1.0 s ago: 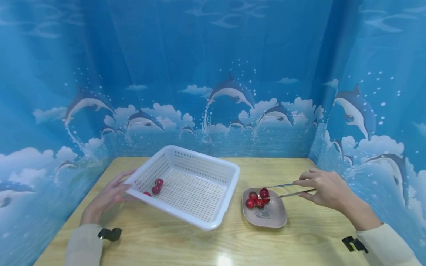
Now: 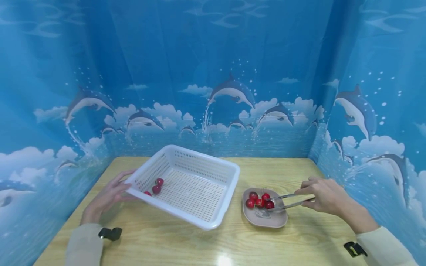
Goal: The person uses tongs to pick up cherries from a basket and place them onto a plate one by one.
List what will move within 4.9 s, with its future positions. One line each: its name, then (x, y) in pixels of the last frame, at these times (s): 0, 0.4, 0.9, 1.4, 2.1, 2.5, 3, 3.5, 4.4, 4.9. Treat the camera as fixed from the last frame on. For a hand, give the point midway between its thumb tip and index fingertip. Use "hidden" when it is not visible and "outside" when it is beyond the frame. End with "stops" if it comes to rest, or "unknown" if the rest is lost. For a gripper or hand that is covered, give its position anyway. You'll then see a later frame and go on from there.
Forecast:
metal tongs: (292, 200) (286, 194) (284, 177) (262, 169) (229, 165) (222, 168) (212, 164) (198, 164) (175, 168) (171, 170)
right hand: (298, 201) (296, 195) (280, 179) (261, 171) (236, 166) (229, 167) (218, 164) (204, 162) (182, 165) (179, 166)

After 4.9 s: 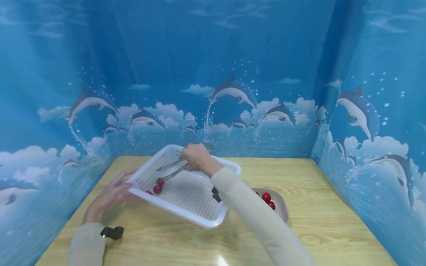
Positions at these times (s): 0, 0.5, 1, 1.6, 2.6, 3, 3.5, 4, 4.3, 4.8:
metal tongs: (173, 170) (171, 174) (171, 173) (176, 168) (187, 162) (195, 160) (205, 157) (220, 158) (232, 161) (256, 170)
dark red cherry: (160, 182) (160, 181) (161, 181) (163, 175) (171, 167) (177, 165) (185, 160) (198, 160) (209, 162) (230, 170)
right hand: (180, 165) (177, 170) (178, 170) (181, 165) (195, 161) (203, 160) (213, 157) (228, 158) (240, 161) (265, 171)

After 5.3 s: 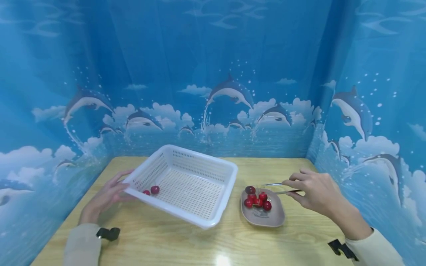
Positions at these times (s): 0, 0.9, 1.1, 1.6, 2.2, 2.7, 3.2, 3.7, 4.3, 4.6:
metal tongs: (276, 188) (275, 200) (275, 200) (268, 183) (245, 165) (225, 161) (205, 159) (188, 163) (171, 173) (168, 178)
dark red cherry: (250, 190) (253, 204) (253, 209) (255, 214) stops
right hand: (284, 191) (283, 201) (283, 201) (276, 183) (251, 166) (231, 162) (213, 158) (196, 161) (178, 170) (176, 173)

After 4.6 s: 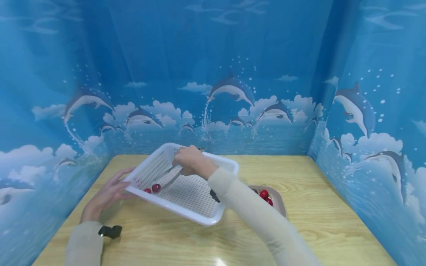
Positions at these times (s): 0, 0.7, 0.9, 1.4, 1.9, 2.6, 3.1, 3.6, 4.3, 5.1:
metal tongs: (168, 176) (166, 179) (164, 179) (165, 178) (171, 171) (186, 157) (204, 159) (219, 161) (244, 167) (278, 180)
dark red cherry: (156, 188) (156, 188) (154, 189) (155, 187) (157, 179) (165, 165) (181, 165) (196, 166) (221, 170) (247, 184)
right hand: (176, 171) (176, 175) (173, 176) (174, 174) (178, 167) (194, 155) (213, 158) (230, 160) (257, 168) (284, 182)

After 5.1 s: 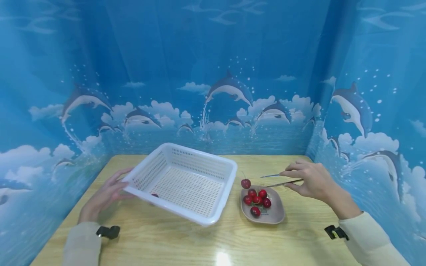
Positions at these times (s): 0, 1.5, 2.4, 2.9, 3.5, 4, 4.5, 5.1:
metal tongs: (276, 180) (283, 188) (239, 164) (216, 162) (186, 168) (175, 176) (168, 182) (167, 183)
dark red cherry: (246, 183) (262, 208) stops
right hand: (282, 182) (290, 189) (248, 164) (224, 160) (196, 164) (183, 171) (175, 178) (173, 181)

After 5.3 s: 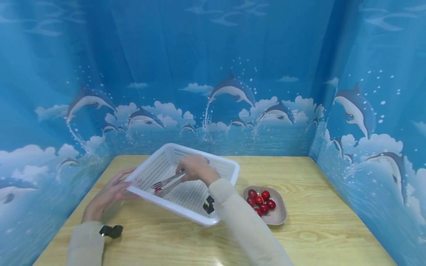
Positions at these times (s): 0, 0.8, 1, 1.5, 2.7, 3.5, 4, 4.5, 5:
metal tongs: (169, 183) (179, 165) (183, 162) (196, 166) (224, 176) (240, 181) (256, 182) (267, 184) (271, 191)
red cherry: (158, 190) (162, 171) (165, 169) (177, 172) (201, 180) (215, 184) (229, 184) (241, 188) (249, 195)
right hand: (177, 179) (187, 163) (191, 161) (205, 167) (232, 177) (247, 182) (262, 184) (275, 187) (280, 192)

